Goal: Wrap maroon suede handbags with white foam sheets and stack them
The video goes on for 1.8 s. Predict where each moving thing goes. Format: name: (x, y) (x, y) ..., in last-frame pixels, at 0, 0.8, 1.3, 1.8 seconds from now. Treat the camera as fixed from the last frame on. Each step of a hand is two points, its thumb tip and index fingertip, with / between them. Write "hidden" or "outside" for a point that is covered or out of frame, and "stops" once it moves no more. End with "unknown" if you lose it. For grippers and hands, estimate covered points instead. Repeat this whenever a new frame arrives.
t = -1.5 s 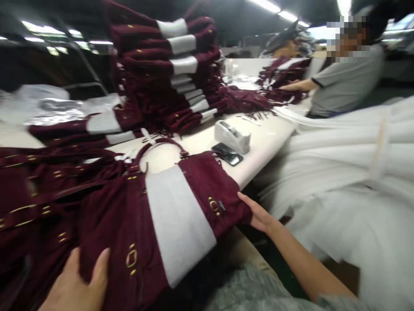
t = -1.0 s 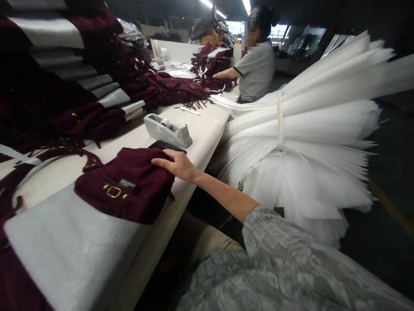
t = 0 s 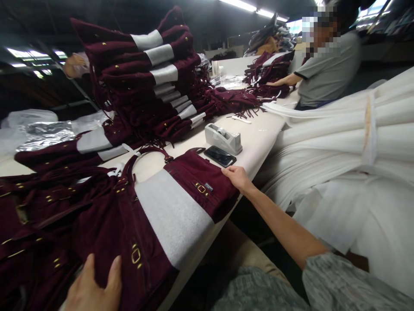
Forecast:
maroon suede handbag with white foam band: (168, 214) (171, 216) (176, 219) (178, 220)
left hand: (114, 260)/(85, 259) (117, 259)/(94, 255) unknown
right hand: (221, 168)/(223, 175) (201, 161)/(205, 163) (205, 159)/(210, 170) (210, 165)/(209, 153)

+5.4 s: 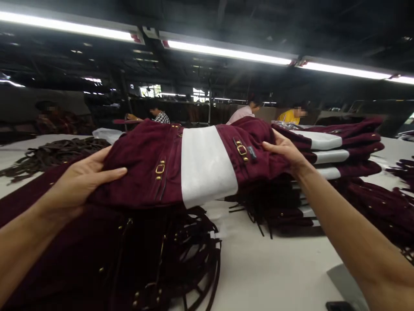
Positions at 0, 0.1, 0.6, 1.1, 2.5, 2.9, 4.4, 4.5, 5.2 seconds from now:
maroon suede handbag with white foam band: (202, 164) (197, 146) (205, 147) (208, 170) (206, 175) stops
left hand: (137, 172)/(130, 148) (149, 144)/(139, 130) (180, 144)/(173, 139) unknown
right hand: (261, 143)/(257, 126) (246, 133)/(244, 119) (236, 137)/(236, 129) (235, 169)/(235, 166) (231, 183)/(235, 178) (231, 206)/(233, 201) outside outside outside

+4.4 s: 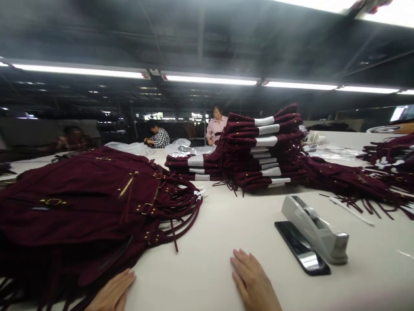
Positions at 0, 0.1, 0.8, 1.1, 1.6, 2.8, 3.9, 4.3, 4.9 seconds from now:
maroon suede handbag with gold buckles: (91, 190) (91, 190) (91, 190) (91, 190) (91, 190) (126, 197) (208, 267) (209, 287) (197, 291)
right hand: (236, 274)/(229, 261) (235, 278)/(228, 264) (242, 285)/(235, 272) (249, 275)/(250, 266) (249, 274)/(251, 268) (246, 279)/(246, 270) unknown

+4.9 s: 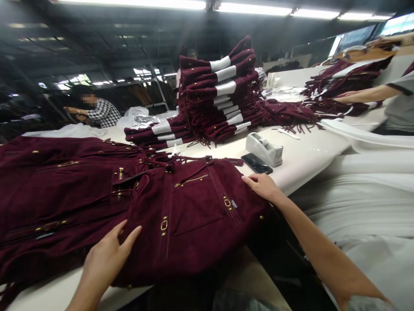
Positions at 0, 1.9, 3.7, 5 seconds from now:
maroon suede handbag with gold buckles: (194, 216) (199, 196) (193, 195) (199, 204)
left hand: (138, 227)/(128, 223) (138, 237)/(140, 235) (159, 230)/(152, 235) (172, 249)/(177, 249)
right hand: (242, 178)/(246, 185) (247, 174)/(251, 182) (224, 202)/(227, 196) (235, 215)/(233, 220)

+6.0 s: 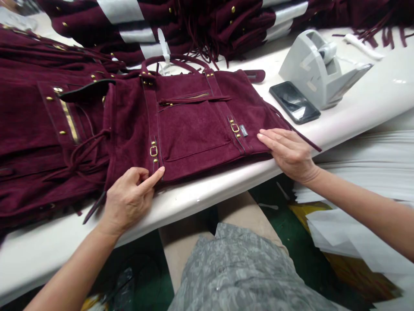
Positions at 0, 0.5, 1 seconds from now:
left hand: (148, 183)/(163, 170) (165, 181)/(171, 164) (139, 181)/(174, 163)
right hand: (271, 146)/(256, 137) (266, 161)/(259, 144) (273, 154)/(266, 150)

